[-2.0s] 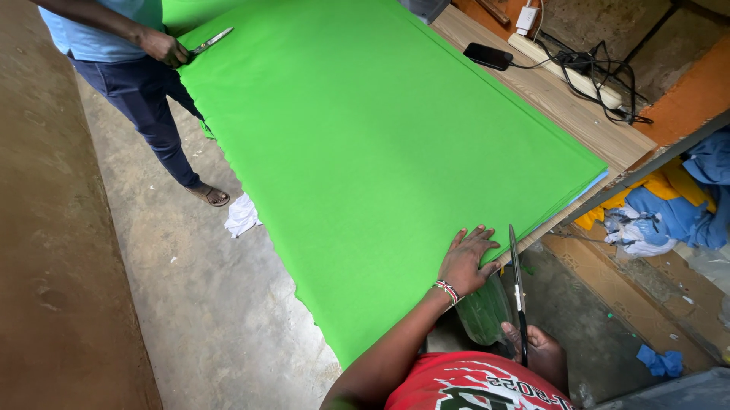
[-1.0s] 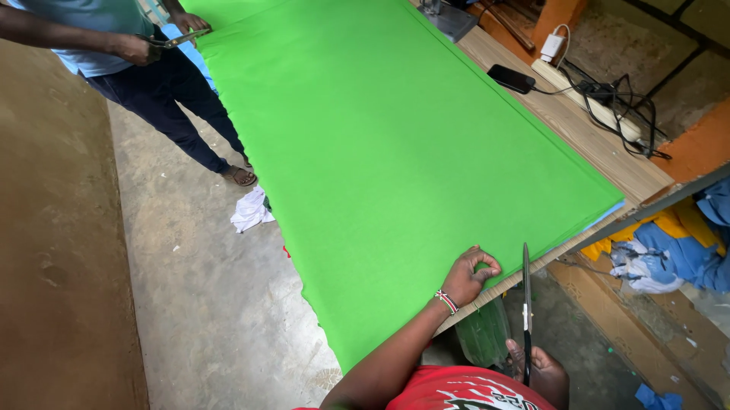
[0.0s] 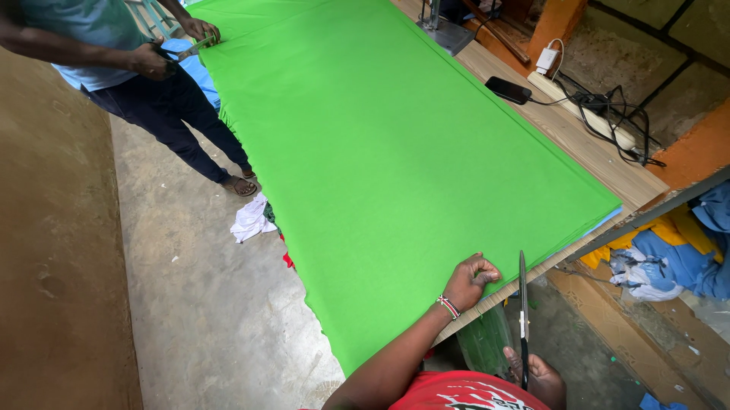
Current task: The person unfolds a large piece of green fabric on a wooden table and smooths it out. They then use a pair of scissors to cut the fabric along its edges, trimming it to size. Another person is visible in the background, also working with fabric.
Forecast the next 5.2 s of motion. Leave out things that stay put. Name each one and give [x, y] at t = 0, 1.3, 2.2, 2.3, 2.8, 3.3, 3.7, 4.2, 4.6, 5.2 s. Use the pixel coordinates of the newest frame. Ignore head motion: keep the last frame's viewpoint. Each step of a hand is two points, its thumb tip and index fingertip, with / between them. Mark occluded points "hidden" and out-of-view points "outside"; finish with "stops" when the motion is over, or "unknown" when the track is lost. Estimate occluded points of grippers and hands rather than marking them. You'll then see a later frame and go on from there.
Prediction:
large black-handled scissors: [524, 322] [511, 322] [493, 288] [491, 279] [511, 254] [595, 211] [643, 192] [627, 184] [624, 181] [631, 182]
left hand: [497, 273]/[497, 277] [483, 270]/[483, 265] [348, 324]/[335, 324] [348, 334]/[343, 334] [343, 362]/[343, 368] [352, 355]/[341, 364] [364, 359]/[346, 369] [365, 370]/[351, 383] stops
right hand: [505, 349]/[513, 378] [497, 348]/[505, 374] [490, 327]/[498, 337] [490, 317]/[498, 327] [514, 289]/[525, 301] [585, 244]/[610, 261] [634, 213]/[667, 226] [626, 208]/[645, 210] [637, 212]/[645, 198] [585, 223]/[595, 210]

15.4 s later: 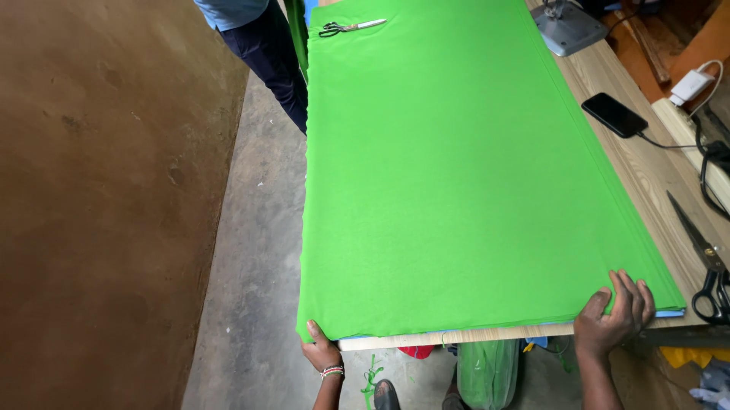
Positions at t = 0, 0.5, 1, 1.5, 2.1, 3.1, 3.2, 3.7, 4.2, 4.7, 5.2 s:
long piece of green fabric: [298, 28] [298, 28] [298, 28] [298, 28] [164, 315] [200, 293] [215, 304] [178, 349] [139, 367] [163, 375] [206, 359]
left hand: [309, 324]/[311, 321] [315, 321]/[314, 316] [310, 345]/[311, 336] [146, 322]/[184, 302] outside [192, 404]/[198, 386] outside/[187, 393] outside outside outside [202, 408]/[202, 401]
right hand: [612, 293]/[612, 275] [604, 294]/[609, 279] [351, 360]/[358, 339] [261, 313]/[264, 292] [206, 383]/[208, 381] [257, 354]/[278, 338] [298, 339]/[330, 317] outside/[314, 399] outside outside outside

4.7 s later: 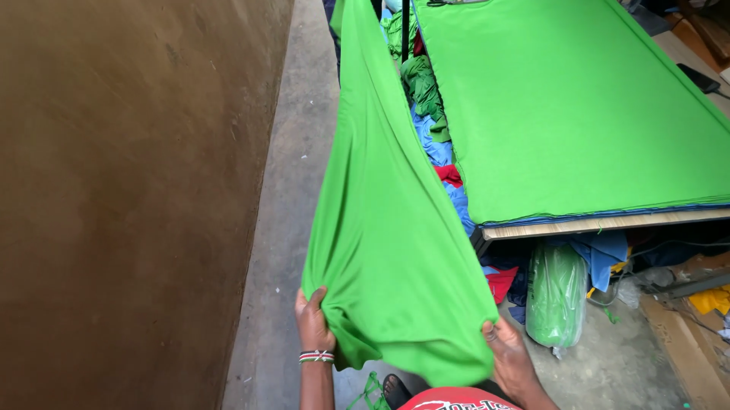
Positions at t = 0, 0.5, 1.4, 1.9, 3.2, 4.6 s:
long piece of green fabric: [390, 222] [413, 220] [390, 185] [404, 190] [422, 203] [396, 169]
left hand: [325, 288]/[317, 276] [381, 282]/[378, 277] [402, 265]/[405, 257] [403, 275]/[400, 259] [365, 284]/[367, 294] [431, 299]/[424, 317]
right hand: [480, 327]/[469, 308] [482, 335]/[470, 332] [465, 314]/[466, 317] [481, 245]/[478, 245] [528, 261]/[529, 263] [453, 307]/[461, 314]

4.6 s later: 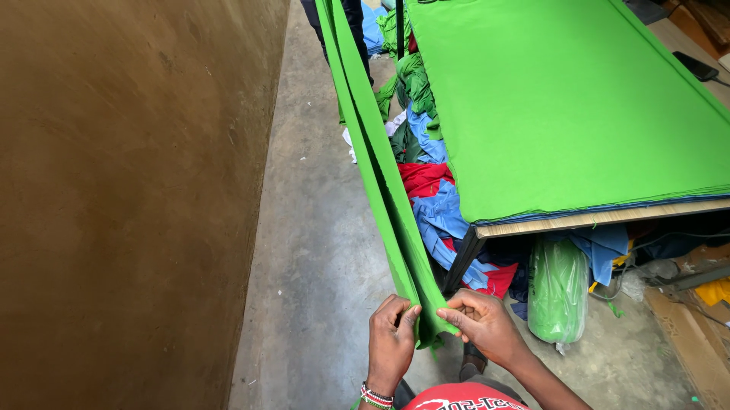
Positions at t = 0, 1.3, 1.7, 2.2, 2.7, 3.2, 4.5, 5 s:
long piece of green fabric: [379, 177] [375, 180] [375, 180] [376, 181] [375, 181] [374, 180] [363, 232] [385, 242]
left hand: [417, 306]/[410, 324] [420, 313]/[420, 327] [424, 315]/[423, 328] [425, 315]/[419, 331] [421, 317]/[419, 332] [419, 320]/[421, 333] [399, 326]/[406, 336] [413, 324]/[421, 324]
right hand: [440, 313]/[448, 320] [432, 322]/[436, 328] [436, 322]/[441, 328] [434, 322]/[438, 328] [430, 322]/[432, 327] [429, 329]/[431, 334] [411, 335]/[410, 333] [427, 340]/[424, 343]

